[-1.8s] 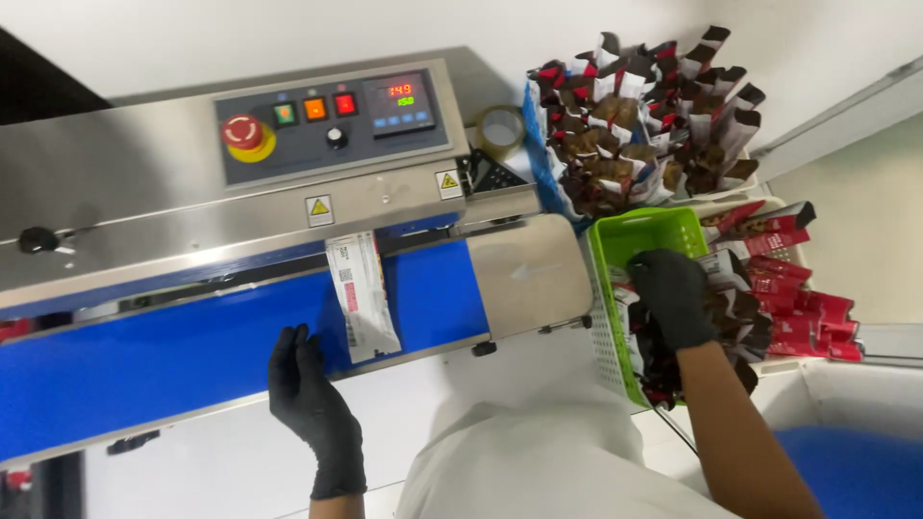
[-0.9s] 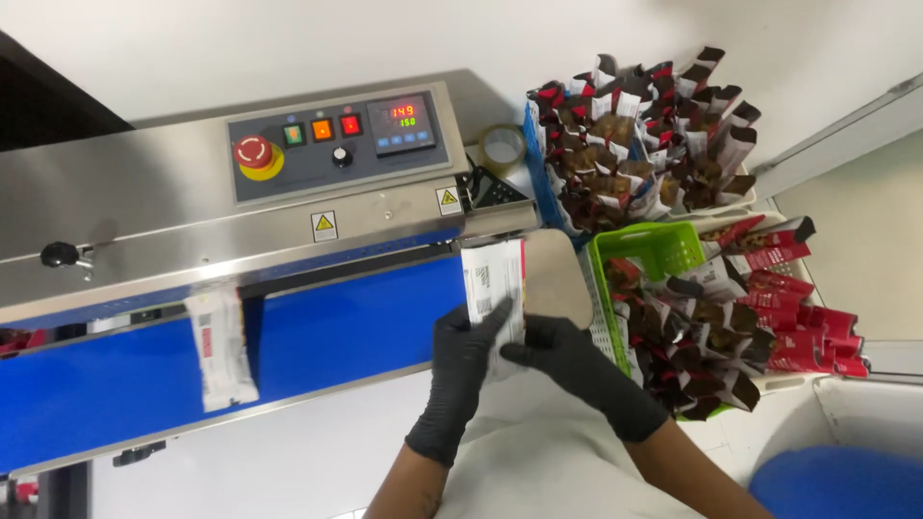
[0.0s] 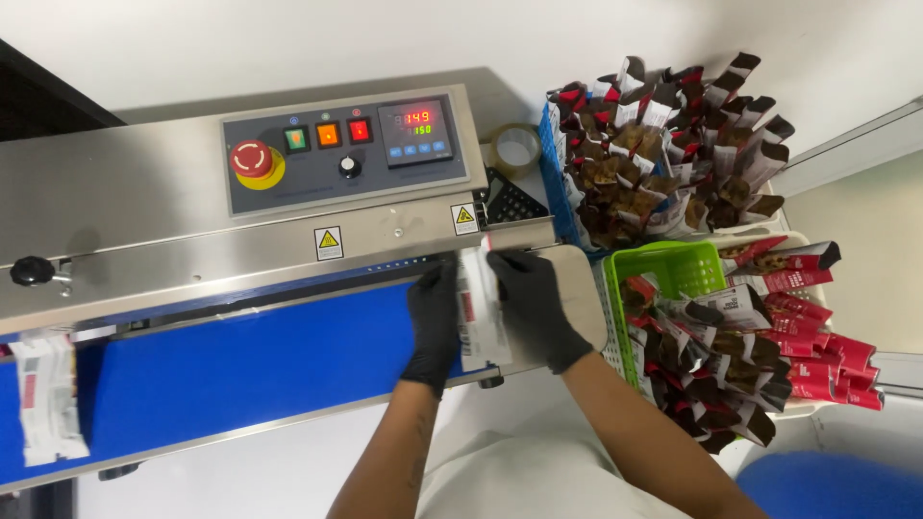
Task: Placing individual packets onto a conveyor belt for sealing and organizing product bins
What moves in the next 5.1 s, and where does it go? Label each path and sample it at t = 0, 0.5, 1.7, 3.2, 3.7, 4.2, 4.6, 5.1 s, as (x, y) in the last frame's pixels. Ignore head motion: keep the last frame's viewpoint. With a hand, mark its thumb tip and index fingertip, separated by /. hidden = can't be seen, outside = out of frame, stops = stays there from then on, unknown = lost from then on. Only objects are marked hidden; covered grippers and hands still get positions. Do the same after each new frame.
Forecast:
white and red snack packet: (480, 306) (407, 325) (407, 325) hidden hidden hidden hidden hidden
white and red snack packet: hidden hidden (561, 416) (153, 477) stops
white and red snack packet: hidden hidden hidden (649, 322) (611, 406) (527, 328) (526, 316) (479, 308)
left hand: (458, 261)/(461, 269) (342, 359)/(339, 341) (529, 313)/(517, 315) (400, 387)/(403, 368) (612, 414)/(608, 376) (551, 324)/(536, 314) (524, 290)/(526, 296) (450, 270)/(458, 276)
right hand: (489, 255)/(493, 257) (628, 279)/(636, 262) (535, 336)/(531, 317) (639, 337)/(648, 334) (646, 414)/(635, 374) (520, 392)/(519, 370) (543, 288)/(544, 284) (493, 262)/(495, 257)

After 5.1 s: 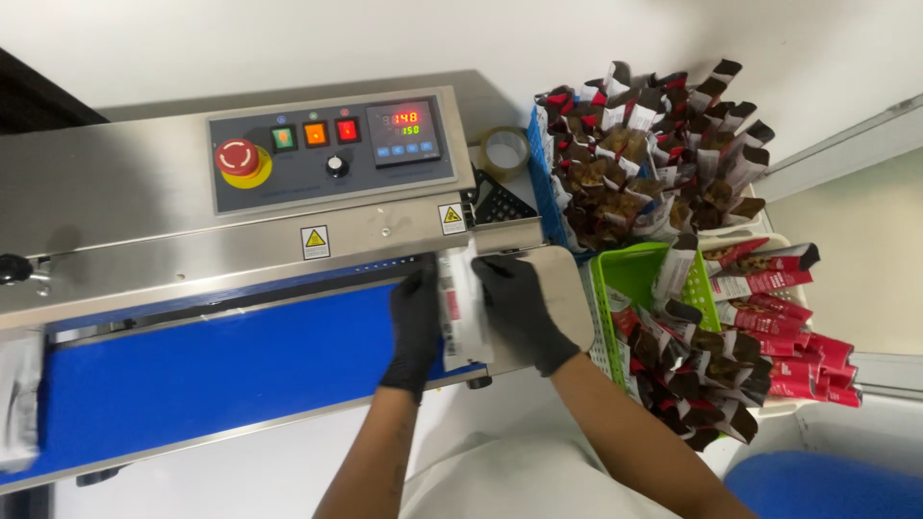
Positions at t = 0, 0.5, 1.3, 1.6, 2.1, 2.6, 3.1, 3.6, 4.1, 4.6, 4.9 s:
white and red snack packet: (461, 307) (384, 321) (384, 321) (384, 321) (384, 321) hidden hidden hidden hidden hidden hidden
white and red snack packet: hidden (673, 333) outside outside (492, 309) (438, 306) (213, 496) stops
white and red snack packet: (675, 271) (675, 271) (675, 271) (675, 271) (675, 271) (675, 271) (670, 282) (522, 351) (503, 335) (497, 315) (445, 347)
left hand: (432, 269)/(440, 275) (330, 386)/(321, 367) (597, 378)/(564, 340) (523, 317)/(509, 320) (490, 271)/(498, 281) (389, 275)/(391, 273) (389, 369)/(391, 352) (538, 352)/(523, 367) (543, 355)/(529, 349) (567, 364)/(489, 296) (481, 315)/(478, 297)
right hand: (475, 261)/(477, 256) (620, 320)/(632, 307) (540, 422)/(534, 381) (498, 392)/(500, 373) (508, 263)/(512, 263) (481, 260)/(480, 259) (693, 308)/(690, 305) (547, 394)/(549, 314) (500, 398)/(497, 376) (514, 365)/(515, 338) (497, 406)/(516, 332)

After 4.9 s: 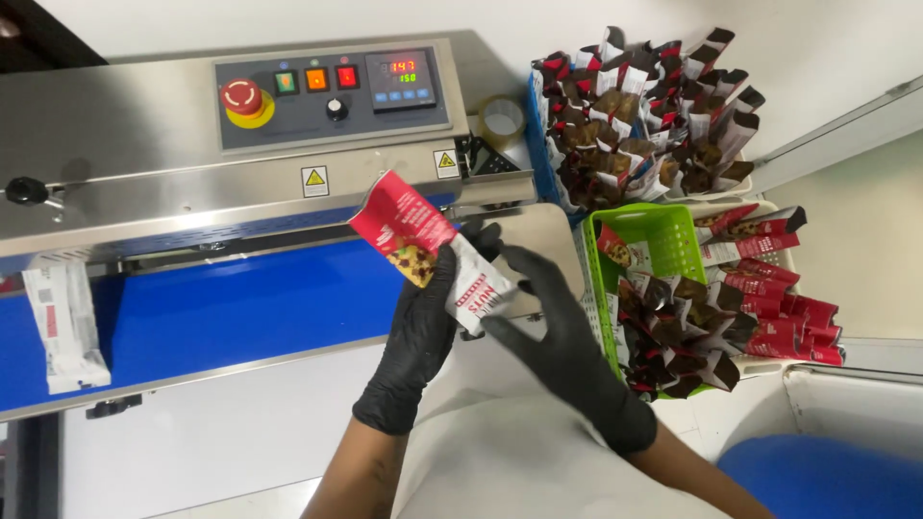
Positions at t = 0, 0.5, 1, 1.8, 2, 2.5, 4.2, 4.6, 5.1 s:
white and red snack packet: (431, 252) (495, 251) (493, 253) (395, 253) (395, 253) (395, 253) (395, 253) (395, 253) hidden
white and red snack packet: (622, 249) (622, 249) (622, 249) (622, 249) (622, 249) hidden hidden (452, 272) (432, 269)
left hand: (467, 230)/(466, 224) (503, 245)/(489, 230) (503, 223)/(492, 234) (358, 231)/(362, 241) (313, 282)/(318, 285) (385, 320)/(396, 315) (223, 390)/(153, 380) (161, 352)/(94, 335) (357, 313)/(309, 260)
right hand: (481, 324)/(501, 253) (485, 299)/(483, 277) (505, 229)/(509, 231) (496, 210)/(495, 202) (609, 208)/(618, 191) (617, 253)/(620, 249) unknown

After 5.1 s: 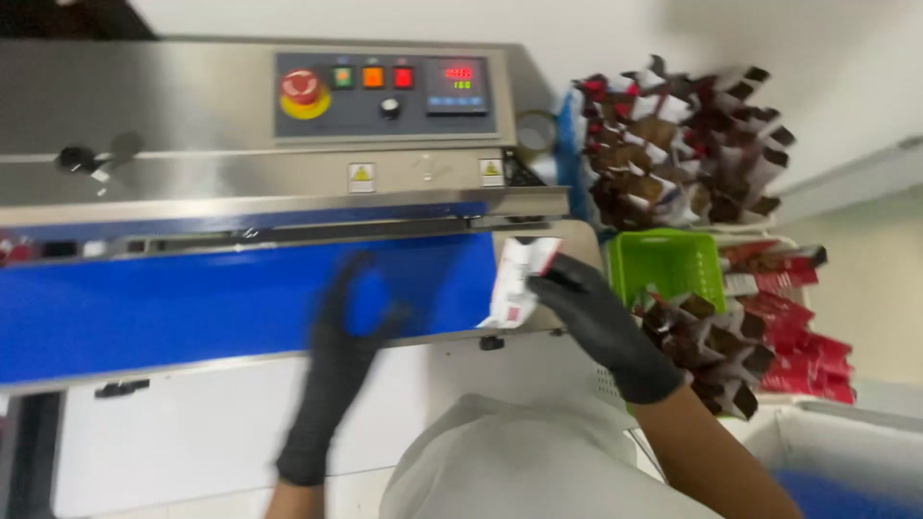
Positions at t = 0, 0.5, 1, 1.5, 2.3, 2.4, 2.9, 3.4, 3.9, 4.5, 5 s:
white and red snack packet: (518, 283) (600, 237) (601, 209) (612, 171) (517, 182) (399, 230) stops
white and red snack packet: hidden hidden hidden hidden hidden hidden (718, 283) (607, 277) (574, 259) (545, 352) (508, 422)
left hand: (392, 316)/(350, 259) (553, 300)/(530, 289) (553, 277)/(542, 275) (533, 239)/(527, 245) (419, 232)/(420, 235) (392, 241)/(387, 238) (516, 322)/(512, 288) (608, 303)/(568, 254) (543, 259)/(538, 258) (552, 376)/(546, 347) (508, 423)/(511, 404)
right hand: (527, 278)/(521, 262) (550, 284)/(546, 240) (512, 328)/(516, 301) (552, 245)/(552, 240) (504, 219)/(504, 217) (539, 229)/(540, 221) (685, 307)/(674, 298) (550, 349)/(551, 298) (567, 285)/(573, 263) (561, 350)/(563, 330) (548, 362)/(532, 353)

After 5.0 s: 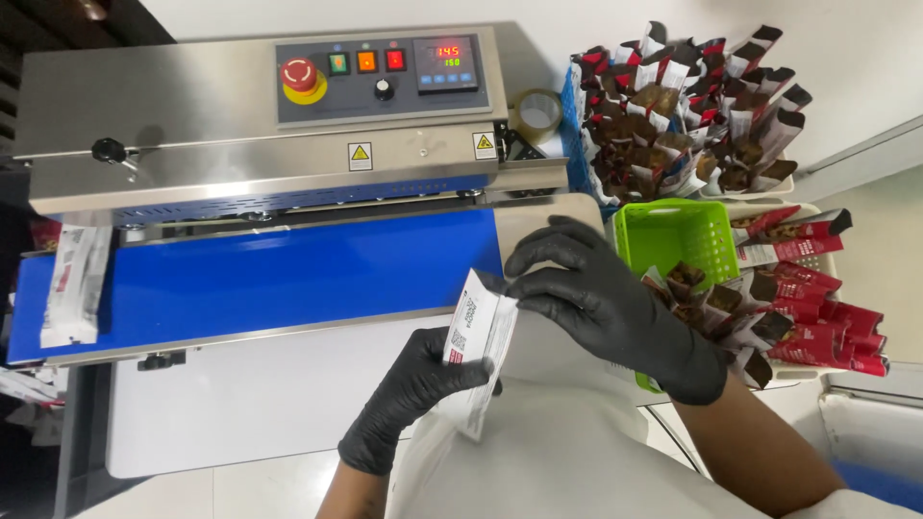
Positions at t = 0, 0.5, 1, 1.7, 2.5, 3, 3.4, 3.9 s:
white and red snack packet: (475, 350) (480, 275) (525, 218) (463, 223) (278, 77) stops
white and red snack packet: hidden hidden hidden hidden (625, 284) (535, 236) (532, 222) (466, 241)
left hand: (493, 370)/(501, 357) (508, 312)/(492, 297) (519, 228)/(509, 234) (424, 203)/(426, 212) (616, 312)/(622, 246) (550, 210)/(532, 205) (523, 195)/(524, 203) (436, 201)/(440, 204)
right hand: (520, 302)/(505, 294) (532, 281)/(515, 246) (534, 222)/(536, 225) (485, 191)/(480, 192) (650, 305)/(643, 287) (516, 288)/(521, 274) (542, 197)/(545, 202) (500, 205)/(500, 202)

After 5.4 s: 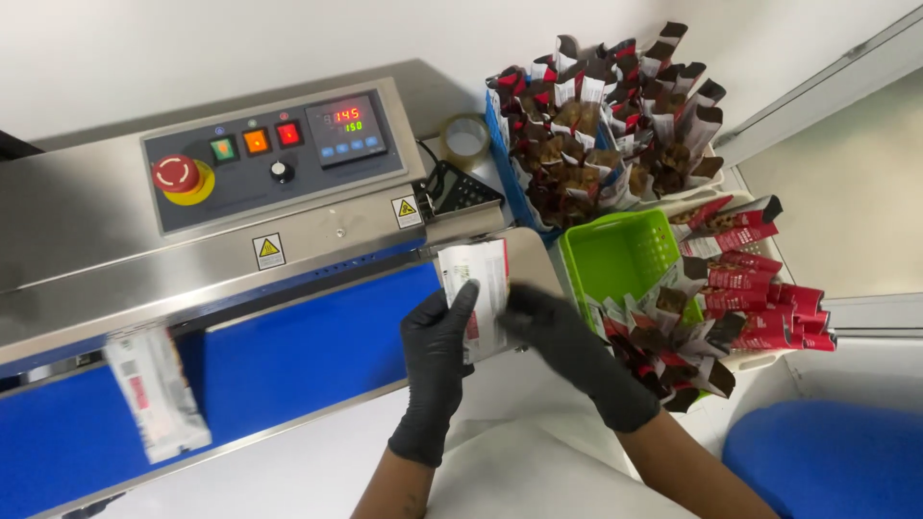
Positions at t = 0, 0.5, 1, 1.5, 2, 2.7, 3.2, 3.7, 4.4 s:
white and red snack packet: (477, 296) (429, 260) (22, 392) (22, 392) (22, 392) (22, 392) (22, 392) hidden hidden
white and red snack packet: hidden hidden hidden hidden (524, 330) (464, 293) (433, 298) (359, 317) (359, 317)
left hand: (486, 280)/(474, 302) (431, 250)/(439, 263) (311, 319)/(299, 308) (405, 351)/(411, 338) (544, 364)/(530, 338) (478, 246)/(469, 262) (404, 251)/(406, 260) (321, 374)/(310, 358) (524, 310)/(504, 305)
right hand: (491, 320)/(491, 302) (459, 246)/(466, 246) (493, 260)/(491, 247) (665, 309)/(667, 292) (562, 360)/(562, 295) (486, 263)/(490, 257) (443, 247)/(446, 244) (657, 293)/(680, 269) (495, 368)/(493, 314)

